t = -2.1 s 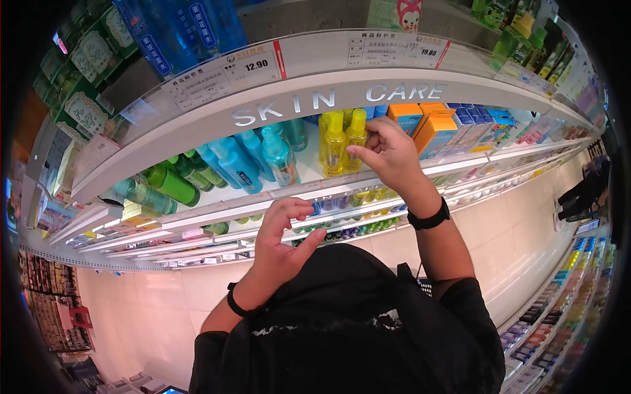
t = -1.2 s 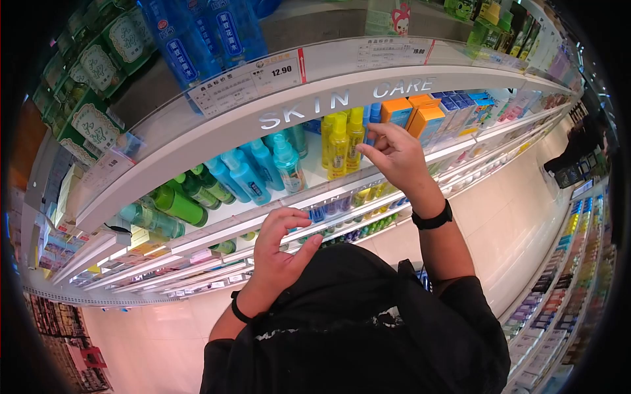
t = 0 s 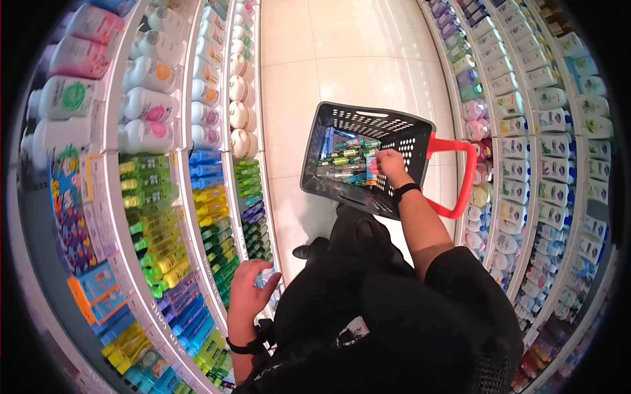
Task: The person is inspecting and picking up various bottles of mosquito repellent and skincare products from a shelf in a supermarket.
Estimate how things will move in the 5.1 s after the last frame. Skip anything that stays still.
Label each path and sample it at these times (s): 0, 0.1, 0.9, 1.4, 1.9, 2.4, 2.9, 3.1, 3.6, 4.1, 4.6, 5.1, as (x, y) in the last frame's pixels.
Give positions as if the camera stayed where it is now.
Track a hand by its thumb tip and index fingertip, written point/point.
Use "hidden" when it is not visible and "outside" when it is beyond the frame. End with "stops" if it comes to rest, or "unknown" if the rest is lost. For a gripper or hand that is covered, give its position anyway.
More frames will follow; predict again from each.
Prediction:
blue and orange repellent box: (372, 169) (372, 169) (369, 163) (349, 167) (364, 174) (362, 171) (351, 150) (344, 162) (342, 388) outside outside outside
light blue spray bottle: hidden hidden hidden (371, 154) (371, 154) (368, 153) hidden hidden hidden outside outside outside
left hand: (279, 276)/(271, 268) (294, 241)/(287, 231) (321, 208)/(318, 201) (321, 209)/(319, 202) (321, 212)/(320, 202) (323, 210)/(322, 202) (321, 216)/(316, 206) (316, 247)/(308, 234) (320, 356)/(311, 352) outside outside outside
right hand: (376, 152)/(375, 156) (371, 144)/(371, 148) (361, 164)/(377, 160) (349, 172)/(355, 163) (355, 167)/(365, 173) (357, 163)/(360, 166) (345, 142)/(345, 145) (349, 185)/(345, 178) (342, 389)/(331, 378) outside outside outside

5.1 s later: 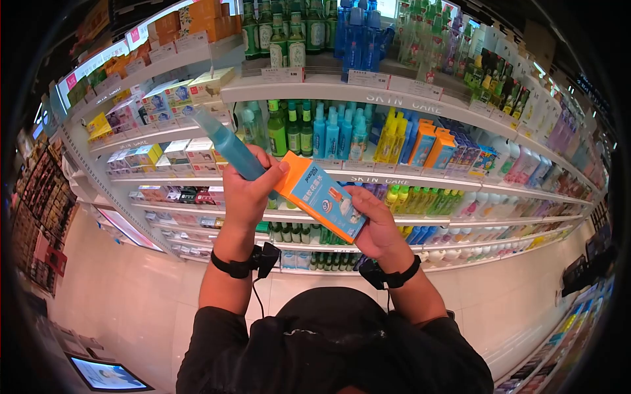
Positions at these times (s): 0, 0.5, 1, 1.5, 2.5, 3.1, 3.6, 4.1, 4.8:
blue and orange repellent box: (320, 197) (318, 181) (262, 200) (284, 208) (292, 209) (323, 212) (376, 222) (427, 223) (422, 169)
light blue spray bottle: (237, 153) (244, 174) (236, 218) (252, 222) (250, 209) (282, 217) (337, 229) (393, 242) (367, 236)
left hand: (284, 166)/(267, 162) (284, 207)/(276, 199) (279, 242)/(264, 236) (285, 253)/(274, 241) (279, 230)/(268, 225) (303, 244)/(292, 237) (349, 256)/(337, 253) (387, 262)/(379, 257) (359, 251)/(348, 244)
right hand: (355, 198)/(340, 190) (336, 197)/(320, 203) (283, 214)/(292, 177) (287, 224)/(291, 201) (279, 260)/(285, 250) (320, 256)/(318, 247) (399, 247)/(380, 253) (410, 246)/(414, 210) (415, 182)/(431, 157)

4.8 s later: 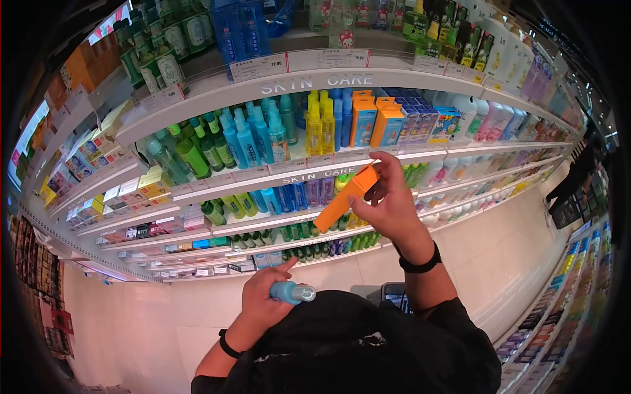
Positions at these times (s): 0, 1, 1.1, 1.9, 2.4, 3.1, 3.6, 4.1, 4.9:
blue and orange repellent box: (347, 198) (367, 116) (364, 115) (369, 126) (378, 129) stops
light blue spray bottle: (291, 293) (235, 284) (236, 286) (233, 287) (247, 270) (231, 279) (293, 302) (334, 311) (323, 288)
left hand: (301, 289)/(283, 288) (254, 286)/(240, 287) (254, 287)/(242, 288) (246, 294)/(253, 296) (258, 302)/(236, 268) (229, 336)/(273, 314) (263, 330)/(277, 300) (333, 352)/(322, 323) (326, 331)/(308, 283)
right hand: (351, 199)/(371, 158) (364, 121)/(381, 99) (362, 122)/(381, 101) (361, 142)/(381, 114) (238, 293)/(230, 258) (226, 259)/(213, 259) (283, 329)/(273, 290) (307, 323)/(307, 306) (339, 260)/(312, 242)

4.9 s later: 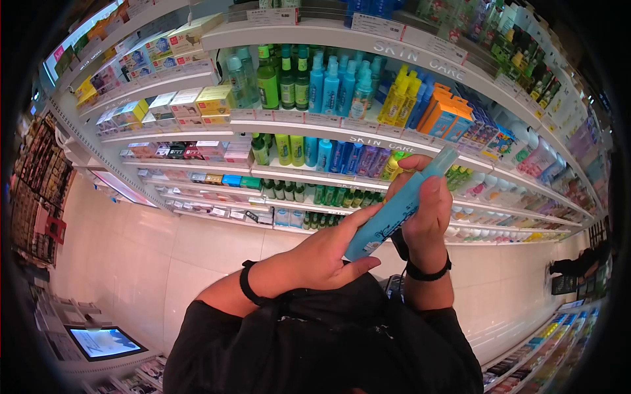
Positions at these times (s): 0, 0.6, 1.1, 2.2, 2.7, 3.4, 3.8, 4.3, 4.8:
light blue spray bottle: (396, 210) (436, 211) (419, 180) (357, 87) (350, 91) (345, 87) (344, 85) (343, 85) (354, 80)
left hand: (377, 264)/(379, 204) (396, 264)/(423, 228) (355, 201)/(380, 183) (332, 84)/(323, 79) (328, 83)/(322, 77) (327, 80)/(321, 72) (327, 77)/(322, 66) (326, 75)/(319, 62) (298, 116)/(280, 108)
right hand: (429, 178)/(398, 163) (472, 167)/(440, 171) (440, 162)/(432, 151) (342, 78)/(360, 80) (336, 85)/(354, 84) (337, 83)/(354, 80) (336, 80)/(352, 80) (335, 80)/(352, 84) (387, 121)/(393, 130)

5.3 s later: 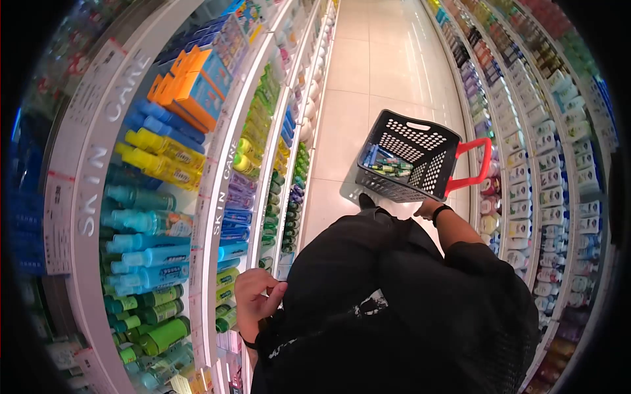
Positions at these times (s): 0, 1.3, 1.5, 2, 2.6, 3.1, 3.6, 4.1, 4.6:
teal spray bottle with floral label: hidden hidden hidden (393, 164) (387, 169) (396, 150) (413, 121) (349, 234) (235, 362)
green bottle with dark green cap: hidden hidden hidden hidden (391, 162) (399, 140) (392, 95) (316, 356) (325, 356)
left hand: (285, 283)/(276, 288) (372, 147)/(363, 126) (375, 144)/(367, 121) (378, 144)/(369, 124) (380, 144)/(371, 126) (382, 141)/(370, 119) (404, 98)/(393, 81) (315, 345)/(317, 342) (341, 322)/(290, 342)
right hand: (414, 217)/(422, 216) (386, 154)/(386, 152) (387, 154)/(387, 152) (393, 170)/(391, 167) (395, 169)/(394, 167) (405, 151)/(401, 149) (412, 127)/(401, 116) (348, 271)/(328, 259) (233, 358)/(183, 360)

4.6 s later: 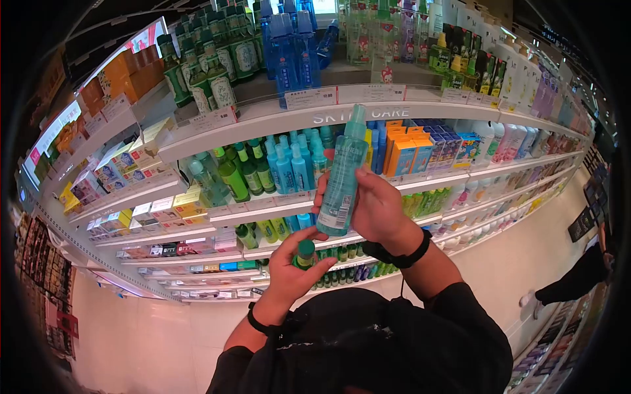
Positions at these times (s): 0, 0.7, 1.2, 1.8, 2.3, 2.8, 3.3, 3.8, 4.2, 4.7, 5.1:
teal spray bottle with floral label: (342, 175) (336, 206) (339, 254) (345, 266) (337, 251) (344, 228) (342, 232) (354, 255) (401, 274) (414, 281) (384, 204)
green bottle with dark green cap: (305, 256) (308, 269) (297, 296) (305, 317) (299, 303) (300, 282) (300, 283) (313, 298) (340, 298) (359, 305) (345, 313)
left hand: (335, 259)/(317, 228) (331, 270)/(322, 241) (320, 306)/(317, 273) (326, 315)/(317, 312) (325, 301)/(318, 297) (328, 283)/(317, 279) (324, 280)/(319, 277) (341, 294)/(330, 290) (363, 294)/(358, 291) (374, 306)/(370, 301) (360, 310)/(357, 305)
right hand: (361, 167)/(329, 155) (347, 212)/(322, 204) (358, 253)/(352, 207) (367, 236)/(348, 217) (353, 219)/(338, 218) (352, 202)/(341, 206) (349, 209)/(338, 218) (369, 229)/(362, 244) (429, 254)/(413, 259) (439, 266)/(430, 268) (390, 210)/(398, 187)

